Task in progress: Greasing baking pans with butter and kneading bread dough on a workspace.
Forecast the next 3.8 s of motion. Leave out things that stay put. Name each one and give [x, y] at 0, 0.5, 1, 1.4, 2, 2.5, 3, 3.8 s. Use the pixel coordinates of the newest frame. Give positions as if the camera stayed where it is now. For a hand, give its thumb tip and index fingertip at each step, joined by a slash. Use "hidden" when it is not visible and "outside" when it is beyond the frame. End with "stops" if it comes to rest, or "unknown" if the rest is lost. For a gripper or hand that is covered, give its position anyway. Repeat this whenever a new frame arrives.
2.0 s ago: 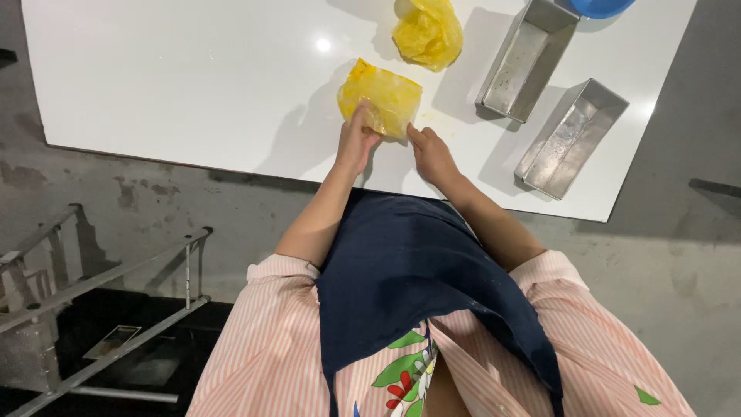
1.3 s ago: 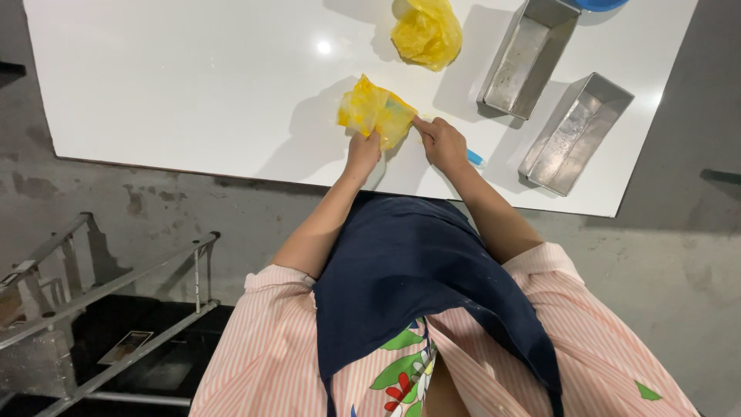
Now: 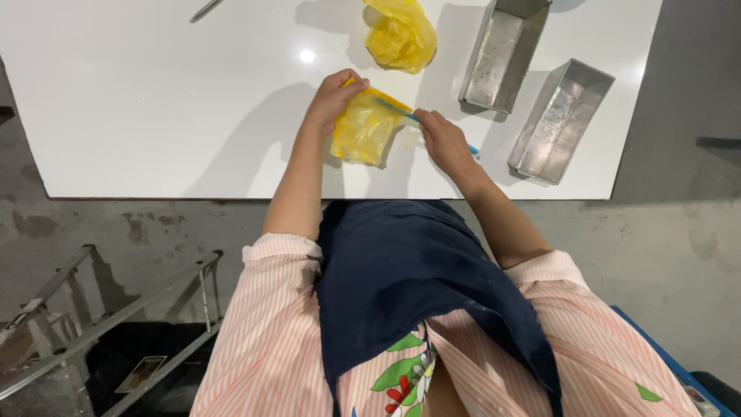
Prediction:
yellow plastic butter wrapper: [367, 125] [361, 125] [350, 125] [336, 93] [322, 79] stops
blue-handled silicone spatula: [424, 122] [424, 115] [424, 121] [491, 149] [596, 151] [575, 143] [572, 154] [549, 175]
left hand: [367, 81]/[362, 89] [364, 86]/[355, 96] [360, 83]/[350, 90] [354, 41]/[326, 24] [533, 153]/[529, 138] [529, 147]/[534, 113] [525, 148]/[528, 109] [531, 143]/[535, 109]
right hand: [421, 127]/[416, 114] [423, 122]/[410, 106] [426, 129]/[407, 118] [500, 165]/[486, 150] [596, 158]/[584, 160] [577, 161]/[579, 140] [577, 175]/[556, 157] [560, 195]/[555, 198]

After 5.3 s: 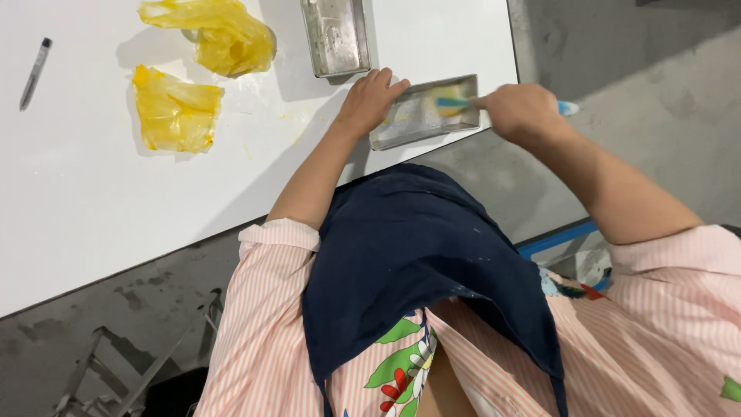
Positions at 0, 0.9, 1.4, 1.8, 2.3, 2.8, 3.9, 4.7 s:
blue-handled silicone spatula: [492, 104] [461, 121] [496, 111] [457, 147] [427, 149] [435, 154] [508, 169] [457, 154]
rectangular metal loaf pan: [424, 112] [419, 117] [431, 100] [440, 94] [437, 86] [438, 87] outside [345, 71]
left hand: [385, 96]/[406, 84] [386, 98]/[406, 88] [400, 106]/[405, 92] [405, 116]/[439, 88] [400, 104]/[435, 80] [396, 107]/[434, 81] [400, 40]/outside [332, 104]/[342, 62]
right hand: [501, 104]/[469, 98] [471, 127]/[449, 119] [501, 118]/[490, 97] [463, 153]/[442, 128] [435, 161]/[425, 138] [446, 168]/[429, 142] [501, 195]/[487, 162] [444, 174]/[429, 151]

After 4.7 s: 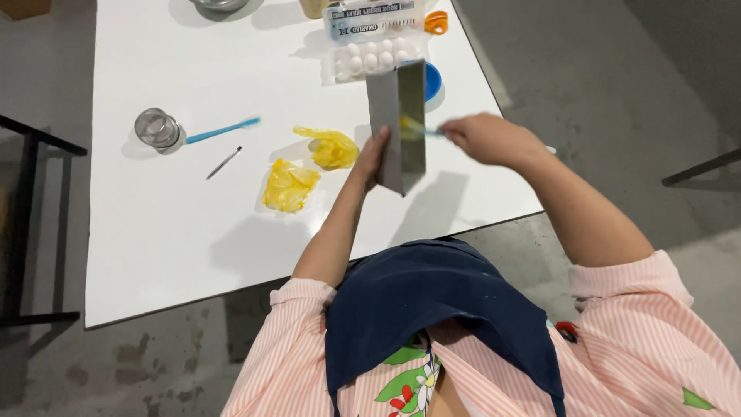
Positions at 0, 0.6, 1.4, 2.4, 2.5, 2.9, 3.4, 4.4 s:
blue-handled silicone spatula: [457, 136] [467, 94] [428, 106] [392, 186] [391, 189] [410, 96] [409, 164] [428, 156]
rectangular metal loaf pan: [397, 125] [396, 106] [367, 107] [329, 105] [330, 110] [332, 109] [347, 118] [340, 106]
left hand: [386, 128]/[396, 128] [388, 104]/[385, 95] [346, 108]/[362, 105] [300, 119]/[332, 104] [297, 117]/[329, 103] [303, 114]/[330, 106] [310, 117]/[333, 110] [310, 110]/[327, 98]
right hand: [449, 144]/[442, 142] [451, 107]/[442, 98] [436, 109]/[427, 102] [397, 204]/[376, 171] [398, 204]/[377, 175] [413, 110]/[395, 86] [406, 174]/[379, 167] [434, 162]/[411, 151]

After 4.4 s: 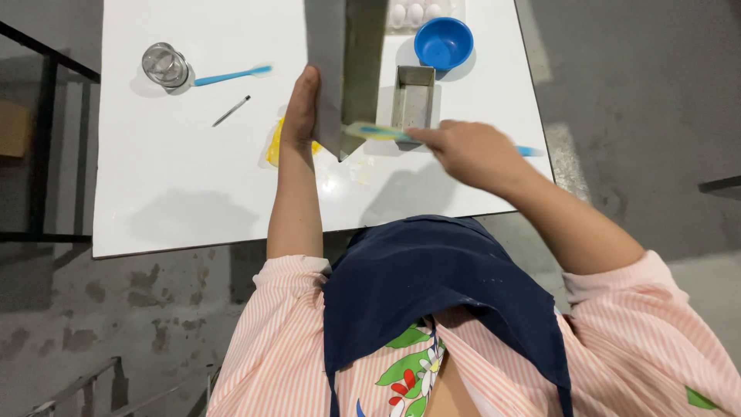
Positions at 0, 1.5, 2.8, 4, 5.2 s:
yellow plastic butter wrapper: [277, 142] [277, 142] [277, 142] [277, 142] [268, 122]
blue-handled silicone spatula: [431, 139] [437, 131] [403, 161] [372, 112] [339, 172]
rectangular metal loaf pan: [345, 70] [344, 43] [279, 145] [315, 163] [359, 162]
left hand: [310, 71]/[333, 58] [310, 57]/[321, 38] [259, 151]/[275, 150] [296, 153]/[314, 156] [287, 152]/[282, 144]
right hand: [436, 147]/[414, 131] [446, 141]/[412, 117] [415, 174]/[400, 156] [374, 118]/[352, 120] [339, 170]/[333, 169]

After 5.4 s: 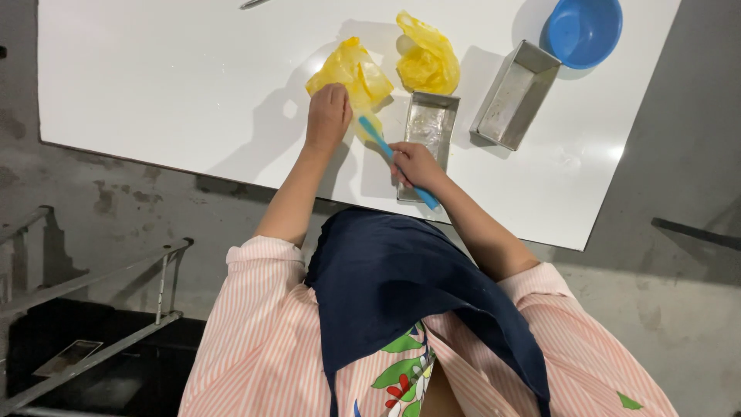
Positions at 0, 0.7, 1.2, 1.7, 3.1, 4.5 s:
yellow plastic butter wrapper: [350, 76] [335, 113] [341, 116] [344, 114] [346, 116] [342, 104]
blue-handled silicone spatula: [391, 155] [383, 141] [378, 137] [391, 135] [393, 143] [481, 141]
left hand: [348, 102]/[345, 93] [349, 85]/[351, 86] [350, 91]/[357, 93] [348, 89]/[357, 87] [354, 89]/[363, 78] [396, 105]/[388, 83]
right hand: [396, 155]/[385, 149] [383, 138]/[375, 131] [383, 137]/[374, 130] [389, 133]/[379, 130] [393, 141]/[387, 140] [477, 142]/[474, 137]

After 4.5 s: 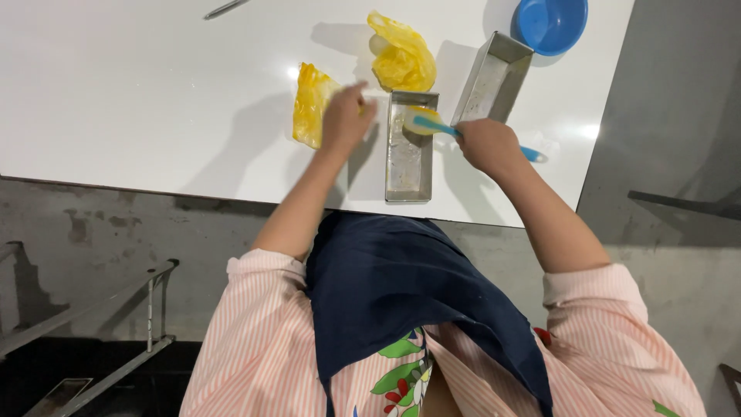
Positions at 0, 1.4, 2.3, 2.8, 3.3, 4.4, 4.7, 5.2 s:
blue-handled silicone spatula: [465, 136] [537, 109] [529, 114] [543, 105] [581, 97] [607, 60] [562, 70] [580, 74]
rectangular metal loaf pan: [411, 147] [478, 94] [476, 90] [466, 75] [462, 84] [460, 81] [469, 80] [460, 72]
left hand: [377, 106]/[366, 85] [446, 110]/[445, 119] [428, 79]/[451, 87] [438, 64]/[465, 68] [440, 69]/[458, 68] [435, 59]/[453, 58] [448, 61]/[457, 65] [447, 53]/[454, 44]
right hand: [461, 137]/[459, 132] [534, 106]/[529, 102] [500, 124]/[519, 120] [535, 118]/[529, 110] [575, 105]/[563, 77] [594, 59]/[589, 52] [557, 69]/[541, 62] [572, 72]/[556, 56]

